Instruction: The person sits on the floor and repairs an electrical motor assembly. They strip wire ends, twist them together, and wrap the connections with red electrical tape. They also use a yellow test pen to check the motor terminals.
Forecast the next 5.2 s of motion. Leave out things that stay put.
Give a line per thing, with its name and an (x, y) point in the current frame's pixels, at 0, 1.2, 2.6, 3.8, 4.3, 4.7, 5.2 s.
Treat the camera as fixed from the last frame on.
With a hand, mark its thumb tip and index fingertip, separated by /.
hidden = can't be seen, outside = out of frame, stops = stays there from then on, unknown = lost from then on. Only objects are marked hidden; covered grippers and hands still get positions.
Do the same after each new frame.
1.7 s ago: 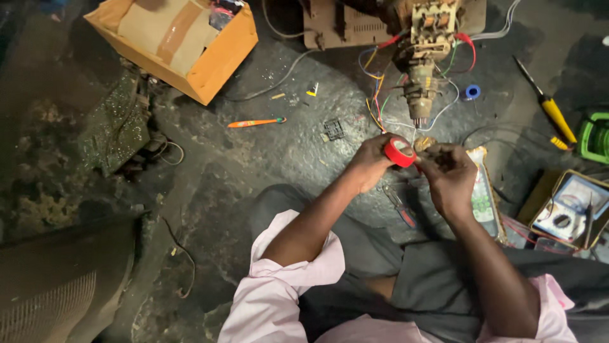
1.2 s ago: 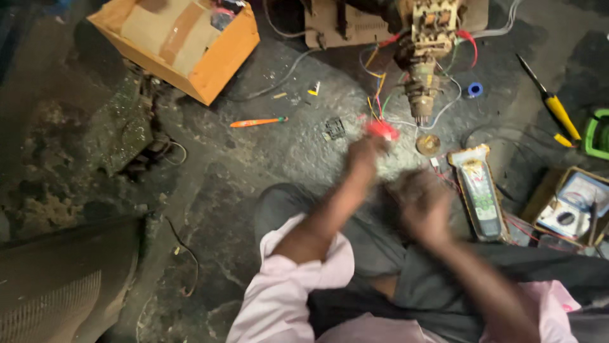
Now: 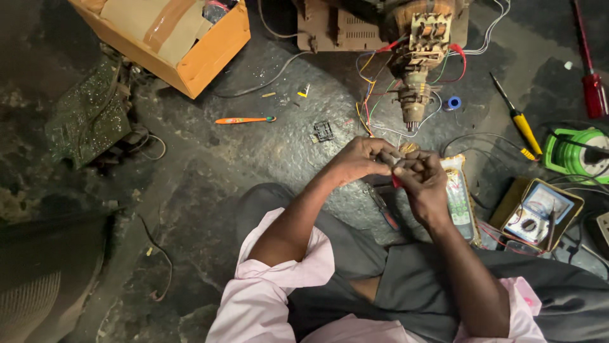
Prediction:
strip of red tape: (396, 177) (429, 153) (396, 45) (393, 32) (389, 32) (393, 43) (399, 55)
yellow wire with white connector: (366, 65) (399, 61) (397, 52) (402, 46) (391, 49) (382, 51) (373, 53)
left hand: (389, 174)/(400, 158) (399, 70)/(404, 47) (387, 58)/(397, 41) (390, 49)/(395, 38) (389, 48)/(378, 32) (390, 47)/(380, 27) (391, 49)/(393, 45)
right hand: (398, 171)/(409, 158) (434, 158)/(440, 154) (397, 54)/(420, 64) (405, 47)/(408, 27) (405, 53)/(393, 41) (410, 52)/(397, 41) (413, 62)/(409, 46)

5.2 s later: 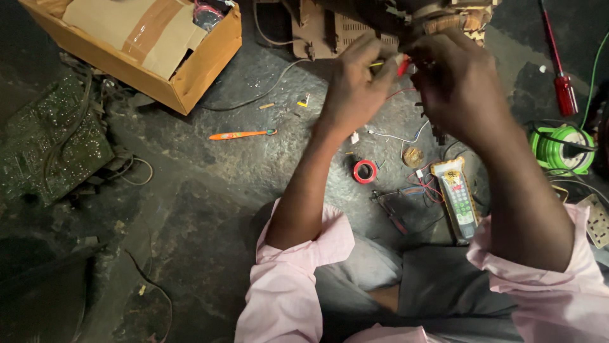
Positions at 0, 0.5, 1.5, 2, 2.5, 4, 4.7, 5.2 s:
red electrical tape roll: (364, 171) (364, 171) (364, 171) (364, 171) (364, 171) (364, 171) (364, 171) (380, 173)
strip of red tape: (403, 65) (404, 62) (409, 49) (409, 57) (409, 64) hidden hidden hidden
left hand: (394, 58)/(395, 54) (392, 58)/(398, 64) (396, 59)/(398, 59) (395, 64)/(395, 54) (401, 57)/(409, 62) unknown
right hand: (420, 71)/(417, 56) (398, 81)/(412, 53) (422, 60)/(430, 36) (421, 68)/(415, 55) (423, 68)/(418, 52) unknown

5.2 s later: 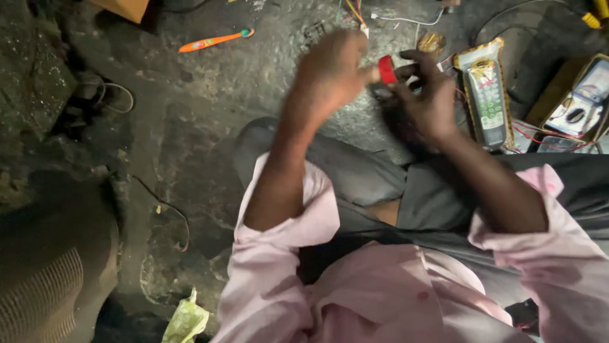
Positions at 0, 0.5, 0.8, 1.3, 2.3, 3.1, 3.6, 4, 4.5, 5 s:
red electrical tape roll: (386, 70) (408, 65) (410, 67) (370, 54) (398, 64) (384, 67) (378, 74) (384, 72) (394, 70) (406, 67)
strip of red tape: hidden hidden hidden hidden hidden hidden (420, 94) (409, 83) outside (398, 58)
left hand: (371, 77)/(359, 43) (403, 99)/(407, 40) (395, 97)/(402, 42) (368, 46)/(375, 56) (390, 67)/(393, 64) (373, 73)/(371, 77) (364, 77)/(354, 70) (397, 82)/(399, 46) (393, 83)/(399, 50) (387, 67)/(386, 35)
right hand: (395, 89)/(403, 59) (414, 81)/(437, 50) (423, 74)/(439, 64) (411, 95)/(425, 92) (406, 80)/(429, 70) (390, 102)/(408, 99) (420, 76)/(441, 67) (409, 68)/(428, 58) (410, 70)/(420, 51) (400, 68)/(399, 62)

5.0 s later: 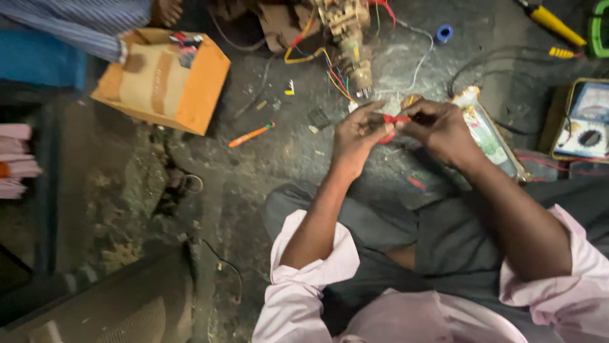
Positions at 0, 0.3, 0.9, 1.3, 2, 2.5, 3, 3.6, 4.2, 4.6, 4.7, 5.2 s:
strip of red tape: (395, 119) (430, 51) (362, 33) outside outside outside outside outside outside (375, 1) (373, 3) outside
thin green wire: hidden (390, 10) (386, 0) outside outside outside outside outside outside (392, 3) stops
left hand: (390, 128)/(384, 103) (383, 127)/(375, 101) outside outside outside outside outside outside outside outside outside outside
right hand: (399, 126)/(400, 122) (429, 62)/(430, 62) (375, 35)/(375, 30) (390, 8)/outside outside/(375, 1) outside outside outside outside (389, 5)/outside (384, 1)/outside outside

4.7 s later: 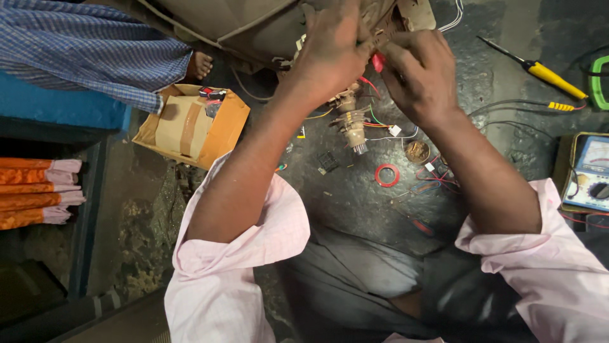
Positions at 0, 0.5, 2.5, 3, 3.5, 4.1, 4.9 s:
strip of red tape: (378, 62) (383, 45) hidden hidden hidden hidden hidden
right hand: (384, 64)/(387, 48) (386, 46)/(398, 30) unknown

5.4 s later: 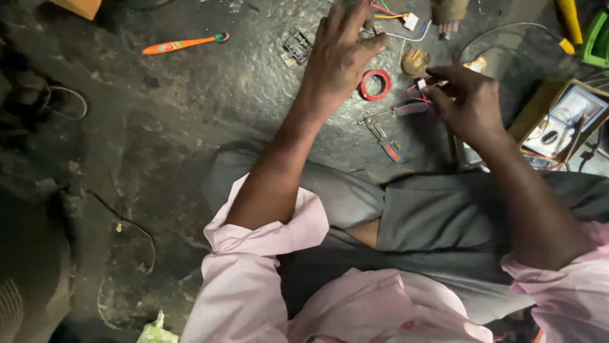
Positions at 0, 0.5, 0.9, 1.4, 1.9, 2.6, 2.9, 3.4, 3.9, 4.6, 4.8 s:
thin black wire: (369, 21) (382, 8) (385, 12) (382, 13) (377, 10) (373, 10) (373, 12) (371, 11) (364, 12) (364, 9) hidden
left hand: (376, 53)/(385, 38) (379, 66)/(395, 46) (380, 71)/(398, 50) (380, 69)/(397, 50) (379, 65)/(394, 47) (380, 65)/(394, 45) (380, 64)/(395, 46) (377, 63)/(394, 43) (377, 61)/(392, 38) (382, 55)/(387, 32) (378, 51)/(382, 25)
right hand: (426, 87)/(432, 70) (404, 71)/(411, 56) (403, 73)/(412, 69) (400, 75)/(408, 63) (403, 65)/(417, 63) (402, 69)/(414, 76) (399, 71)/(405, 60) (399, 69)/(409, 58) (428, 60)/(425, 61) (404, 76)/(426, 54) (406, 72)/(427, 46)

